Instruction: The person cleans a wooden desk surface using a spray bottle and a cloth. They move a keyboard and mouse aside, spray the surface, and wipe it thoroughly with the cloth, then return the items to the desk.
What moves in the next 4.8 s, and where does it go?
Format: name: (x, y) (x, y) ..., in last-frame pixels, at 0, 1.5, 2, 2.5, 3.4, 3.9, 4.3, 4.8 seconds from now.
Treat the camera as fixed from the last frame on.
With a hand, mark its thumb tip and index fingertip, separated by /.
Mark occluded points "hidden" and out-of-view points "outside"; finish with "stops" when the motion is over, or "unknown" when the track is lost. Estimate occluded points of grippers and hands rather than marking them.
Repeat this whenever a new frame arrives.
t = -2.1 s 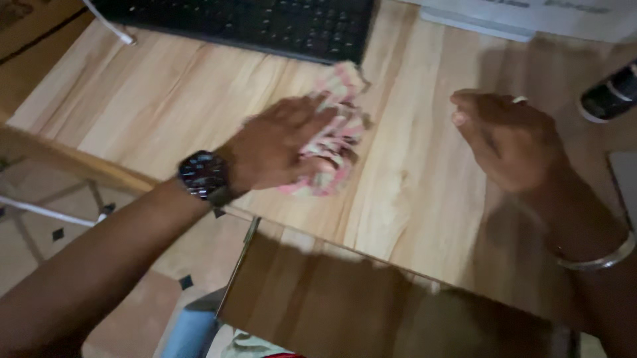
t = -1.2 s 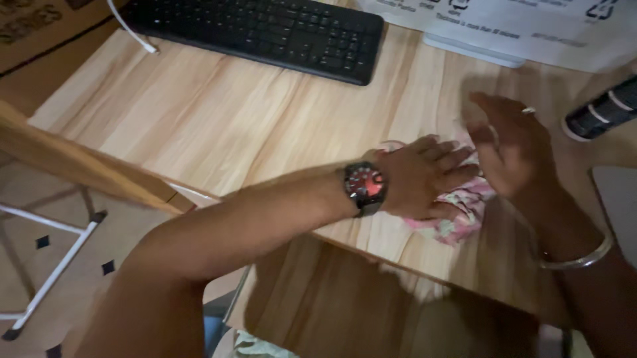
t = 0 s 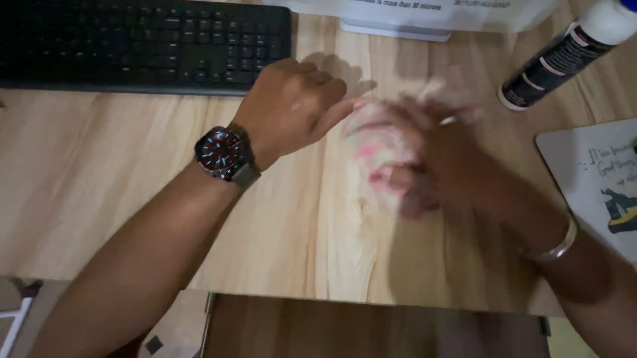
pink and white checked cloth: (403, 149) (387, 157) (417, 60) (420, 52) (424, 141) (487, 206) (477, 176) (477, 176)
white printed mouse pad: (602, 189) (602, 189) (602, 189) (602, 189) (602, 189) (602, 189) outside outside
left hand: (358, 105)/(326, 105) (361, 129)/(359, 115) (359, 85)/(341, 56) (374, 40)/(342, 17) (399, 157)/(408, 111) (501, 263)/(521, 201) (552, 210)/(540, 173) (603, 217)/(586, 160)
right hand: (387, 182)/(380, 117) (372, 195)/(358, 172) (395, 69)/(417, 25) (401, 64)/(424, 17) (388, 187)/(385, 161) (462, 227)/(461, 180) outside outside

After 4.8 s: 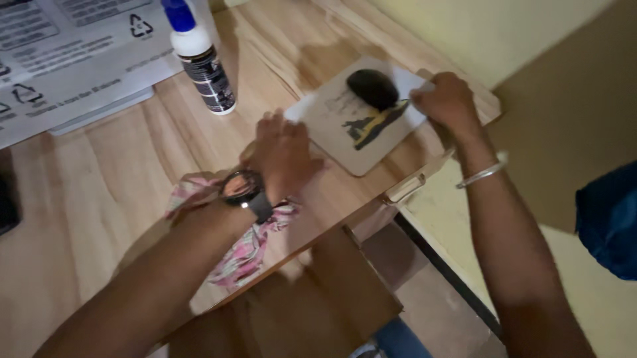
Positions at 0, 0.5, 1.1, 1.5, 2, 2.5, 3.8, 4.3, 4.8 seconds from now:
pink and white checked cloth: (231, 229) (231, 229) (231, 229) (231, 229) (231, 229) (231, 229) (222, 253) outside (95, 307)
black keyboard: (7, 202) (7, 202) (7, 202) outside outside outside stops
white printed mouse pad: (358, 115) (386, 106) hidden hidden hidden (305, 112) stops
black computer mouse: (372, 88) (404, 77) hidden hidden hidden hidden hidden hidden hidden
left hand: (329, 161)/(300, 131) (367, 138)/(336, 101) (134, 168)/(87, 140) outside outside (97, 259)/(93, 223) (233, 244)/(226, 207) outside (134, 269)/(124, 236)
right hand: (413, 96)/(430, 87) (396, 92)/(424, 59) (186, 169)/(179, 112) outside outside/(25, 165) (175, 197)/(151, 179) (204, 239)/(182, 217) (176, 288)/(160, 265) (121, 306)/(92, 263)

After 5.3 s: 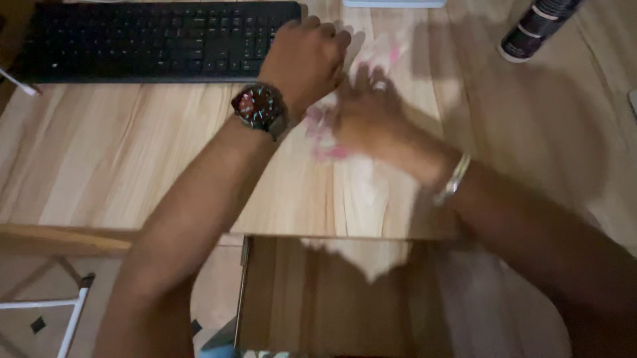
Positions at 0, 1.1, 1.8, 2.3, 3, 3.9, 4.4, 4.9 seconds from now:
pink and white checked cloth: (348, 109) (396, 58) (396, 60) (408, 178) (382, 124) (364, 107) (383, 117) (414, 86)
left hand: (340, 59)/(340, 49) (369, 83)/(372, 74) (352, 85)/(365, 79) (353, 100)/(366, 94) (339, 93)/(348, 80) (342, 84)/(356, 62) (349, 77)/(347, 73) (352, 70)/(351, 59)
right hand: (323, 117)/(342, 74) (372, 84)/(365, 55) (382, 73)/(398, 48) (394, 208)/(400, 155) (383, 142)/(386, 115) (351, 125)/(351, 103) (359, 116)/(365, 117) (386, 83)/(397, 78)

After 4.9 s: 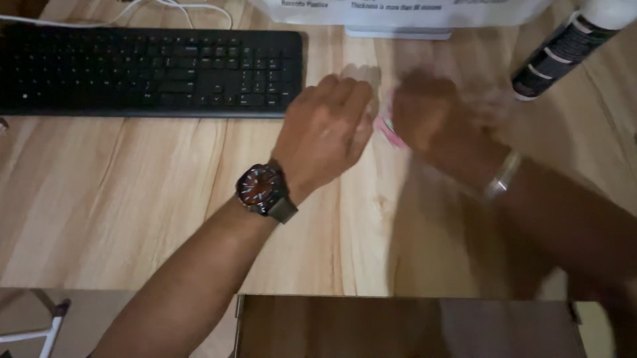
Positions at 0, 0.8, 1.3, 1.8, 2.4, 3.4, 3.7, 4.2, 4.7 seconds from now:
pink and white checked cloth: (423, 119) (414, 116) (385, 86) (394, 208) (543, 167) (467, 94) (475, 174) (85, 197) (285, 244)
left hand: (368, 113)/(368, 103) (354, 105)/(355, 96) (356, 108)/(358, 98) (374, 135)/(381, 111) (431, 196)/(422, 119) (415, 100)/(431, 76) (417, 190)/(450, 162) (89, 193)/(108, 181) (301, 218)/(306, 208)
right hand: (396, 118)/(407, 114) (400, 121)/(403, 81) (364, 121)/(360, 87) (378, 259)/(350, 205) (466, 118)/(462, 97) (476, 95)/(472, 83) (461, 117)/(460, 100) (415, 147)/(413, 128) (402, 168)/(401, 144)

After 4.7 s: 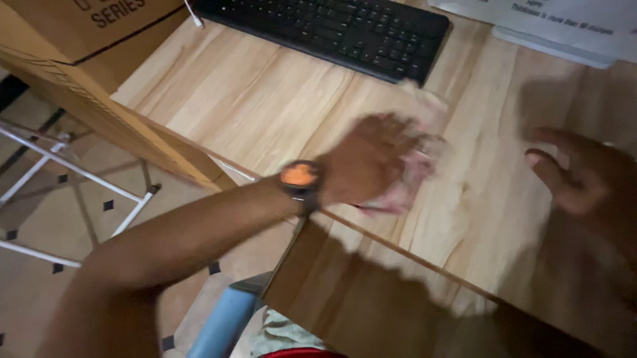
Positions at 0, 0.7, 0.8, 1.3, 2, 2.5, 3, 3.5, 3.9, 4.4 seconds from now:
pink and white checked cloth: (403, 159) (570, 136) (563, 134) (554, 145) (554, 145) (554, 145) (554, 145) (554, 145) (554, 143) (522, 78)
left hand: (402, 168)/(409, 163) (540, 155)/(578, 121) (545, 150)/(569, 117) outside/(569, 9) outside outside outside/(631, 6) (553, 115)/(571, 81) (520, 170)/(554, 136) (520, 88)/(527, 53)
right hand: (527, 158)/(536, 134) (593, 150)/(604, 114) (584, 151)/(596, 112) (539, 162)/(563, 127) (562, 137)/(598, 114) (568, 138)/(599, 115) (552, 133)/(576, 113) (605, 117)/(614, 113) (603, 125)/(599, 114) (580, 140)/(577, 128)

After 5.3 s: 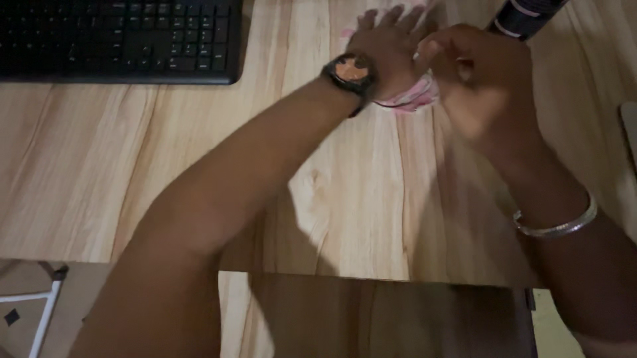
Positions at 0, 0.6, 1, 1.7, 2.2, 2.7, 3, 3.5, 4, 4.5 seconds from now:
pink and white checked cloth: (400, 70) (191, 204) outside (166, 262) (99, 279) (229, 85) (259, 42) (384, 54) (507, 278) (78, 357)
left hand: (434, 54)/(434, 15) (276, 180)/(281, 130) (26, 163)/outside (293, 228)/(286, 199) (266, 117)/(229, 92) (247, 57)/(250, 48) (246, 71)/(251, 52) (274, 74)/(264, 75) (260, 136)/(256, 137) (287, 271)/(271, 208)
right hand: (433, 50)/(426, 50) (410, 89)/(408, 77) unknown

